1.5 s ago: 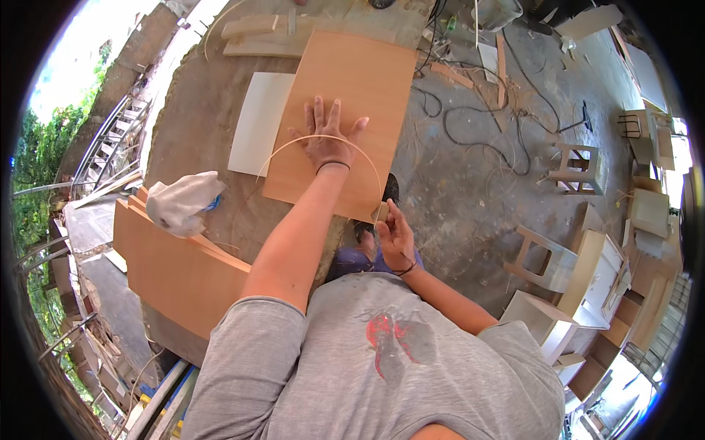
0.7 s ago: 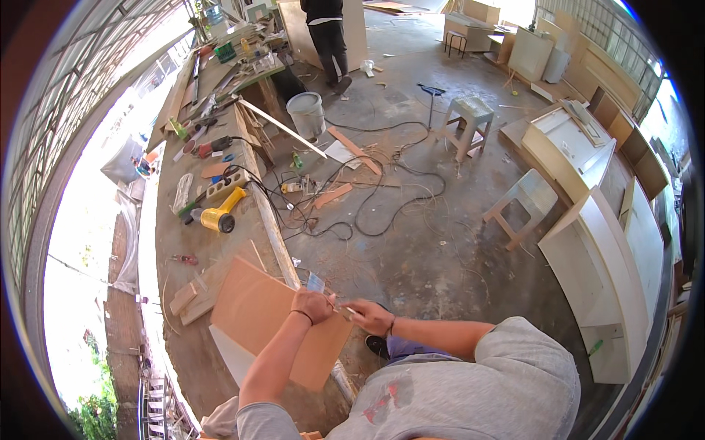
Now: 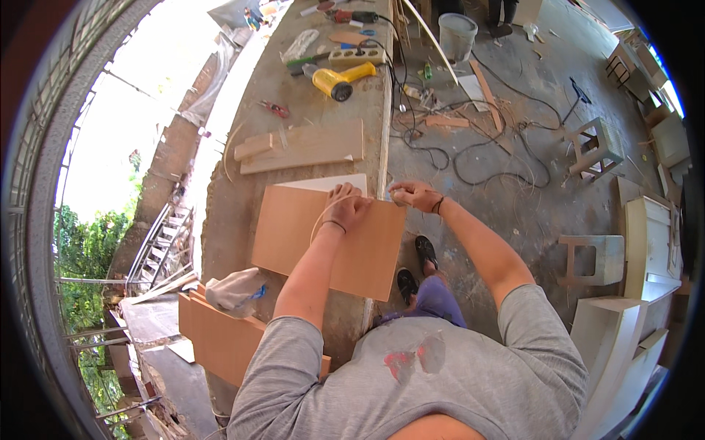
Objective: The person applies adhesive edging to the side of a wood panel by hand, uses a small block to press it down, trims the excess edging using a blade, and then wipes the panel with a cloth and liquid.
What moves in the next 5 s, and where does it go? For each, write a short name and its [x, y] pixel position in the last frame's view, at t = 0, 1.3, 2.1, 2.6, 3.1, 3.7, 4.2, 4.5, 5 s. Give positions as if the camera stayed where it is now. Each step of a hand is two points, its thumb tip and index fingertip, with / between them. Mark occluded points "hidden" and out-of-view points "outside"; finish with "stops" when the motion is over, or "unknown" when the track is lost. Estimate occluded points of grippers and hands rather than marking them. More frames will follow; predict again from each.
wood-grain panel: [328, 242] [329, 235] [326, 235] [332, 224] [339, 211] [342, 217] [346, 214] [349, 217] [352, 217]
small edge trimming block: [395, 195] [403, 242] [405, 244] [425, 221] [415, 165] [435, 176] [418, 178] [405, 156] [404, 232]
thin edging offcut strips: [327, 209] [326, 206] [318, 217] [330, 201] [325, 179] [324, 172] [321, 169] [309, 174] [309, 185]
left hand: [368, 203]/[359, 201] [377, 208]/[362, 186] [375, 276]/[373, 230] [402, 243]/[378, 201] [410, 201]/[374, 172] [383, 214]/[368, 182] [381, 214]/[374, 186] [374, 220]/[370, 196] [373, 215]/[371, 194]
right hand: [397, 196]/[389, 193] [397, 249]/[405, 237] [400, 251]/[406, 237] [422, 219]/[425, 205] [414, 166]/[411, 157] [421, 174]/[434, 168] [407, 181]/[420, 172] [395, 164]/[405, 152] [396, 240]/[406, 225]

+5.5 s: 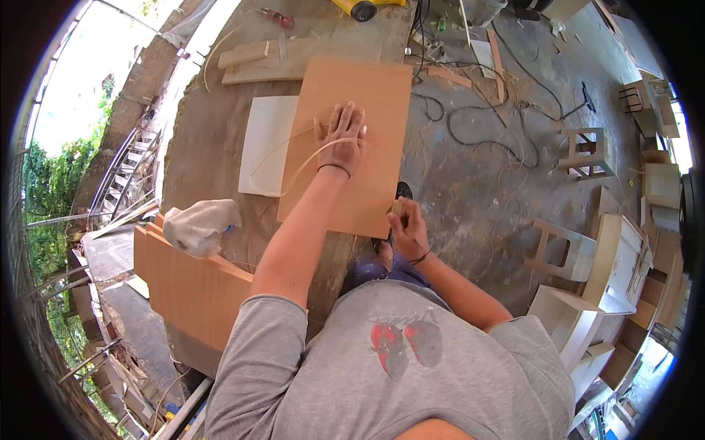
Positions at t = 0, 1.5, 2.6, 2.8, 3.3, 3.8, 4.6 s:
wood-grain panel: [347, 146] [322, 164] [326, 164] [327, 160] [330, 147] stops
small edge trimming block: [398, 208] [407, 147] [399, 215] [403, 206] [426, 145] [423, 169] [417, 186]
thin edging offcut strips: [303, 148] [311, 153] [307, 158] [306, 163] [315, 154] [315, 151] [307, 101]
left hand: [364, 131]/[361, 112] [397, 140]/[386, 135] [394, 144]/[384, 134] [394, 161]/[395, 141] [395, 131]/[390, 110] [397, 130]/[393, 110] [350, 162]/[342, 133]
right hand: [390, 215]/[401, 199] [413, 158]/[408, 142] [385, 219]/[402, 206] [390, 212]/[405, 201] [416, 151]/[427, 138] [415, 177]/[425, 161] [409, 191]/[417, 175]

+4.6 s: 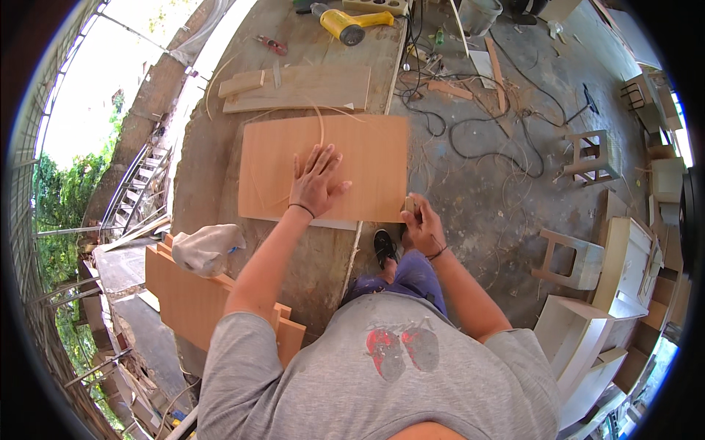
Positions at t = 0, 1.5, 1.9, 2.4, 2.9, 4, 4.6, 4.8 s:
wood-grain panel: [324, 167] [319, 178] [318, 180] [318, 178] [320, 177] [317, 179] stops
small edge trimming block: [411, 206] [413, 154] [434, 170] [433, 172] [410, 194] [419, 144] [370, 75] [327, 39]
thin edging offcut strips: [303, 126] [291, 149] [293, 151] [296, 147] [296, 147] [304, 203] [368, 292] hidden
left hand: [346, 184]/[338, 156] [363, 198]/[355, 170] [363, 196]/[357, 170] [356, 190]/[355, 169] [355, 188]/[351, 166] [351, 237]/[335, 221] [385, 302]/[379, 302] [458, 322]/[456, 329]
right hand: [403, 212]/[411, 195] [413, 161]/[413, 147] [425, 166]/[439, 163] [424, 169]/[440, 167] [408, 193]/[420, 188] [421, 128]/[424, 127] [367, 72]/[369, 68] [333, 46]/[326, 33]

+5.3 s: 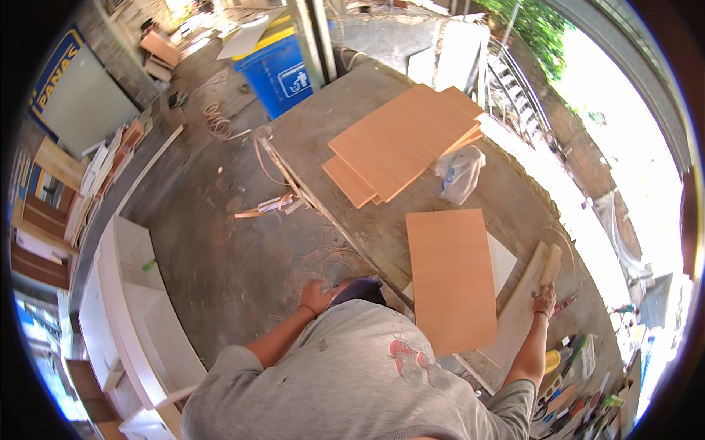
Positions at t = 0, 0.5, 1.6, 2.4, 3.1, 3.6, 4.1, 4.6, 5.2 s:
wood-grain panel: [453, 282] [452, 277] [475, 271] [464, 281] hidden hidden hidden [459, 280] [459, 282]
small edge trimming block: [543, 293] hidden [564, 334] [564, 334] hidden hidden hidden hidden hidden
flat metal blade: hidden hidden [477, 380] [449, 373] [432, 344] [438, 346] [465, 360] [444, 346] [456, 361]
left hand: [336, 292]/[324, 281] [428, 250]/[419, 246] [457, 306]/[478, 281] [401, 320]/[419, 326] unknown
right hand: [538, 290]/[547, 282] [546, 312]/[553, 300] [474, 389]/[489, 378] [450, 374]/[456, 368] [427, 346]/[426, 348] [433, 350]/[434, 349] [449, 364]/[450, 362] [437, 353]/[437, 350] [447, 360]/[447, 359]

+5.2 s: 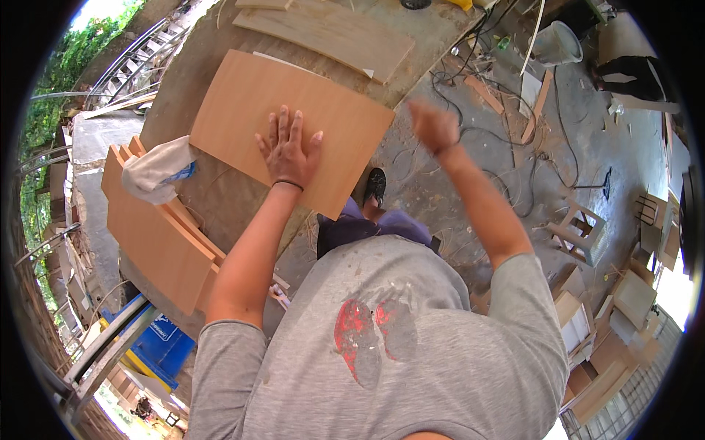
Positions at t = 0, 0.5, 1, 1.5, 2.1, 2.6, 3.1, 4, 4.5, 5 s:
flat metal blade: [409, 103] [396, 112] [361, 169] [356, 172] [405, 94] [384, 116] [382, 118] [390, 110] [406, 98] [402, 110]
right hand: [408, 117]/[408, 116] [405, 120]/[405, 121] [375, 170]/[373, 171] [375, 166]/[369, 161] [412, 105]/[411, 101] [397, 123]/[395, 119] [400, 122]/[396, 119] [400, 119]/[405, 118] [405, 115]/[408, 114] [410, 115]/[409, 113]

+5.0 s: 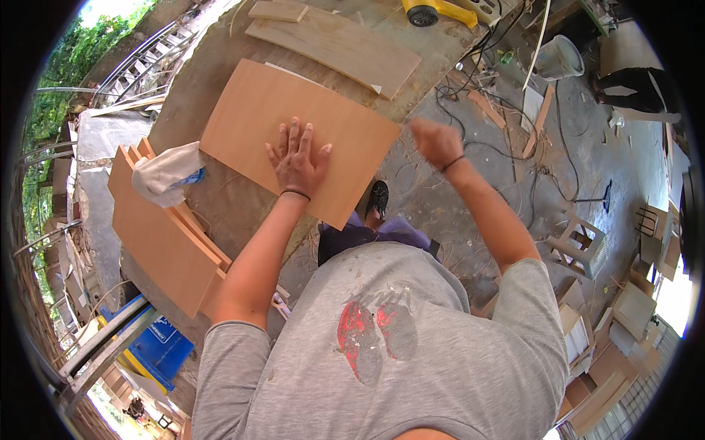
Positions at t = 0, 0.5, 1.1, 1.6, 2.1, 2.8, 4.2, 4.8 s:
flat metal blade: [408, 124] [393, 132] [390, 142] [367, 176] [381, 158] [437, 107] [340, 246] [343, 235]
right hand: [415, 130]/[414, 127] [403, 134]/[408, 133] [395, 156]/[393, 152] [384, 178]/[378, 176] [396, 150]/[394, 149] [440, 115]/[443, 112] [352, 254]/[341, 250] [346, 259]/[335, 253]

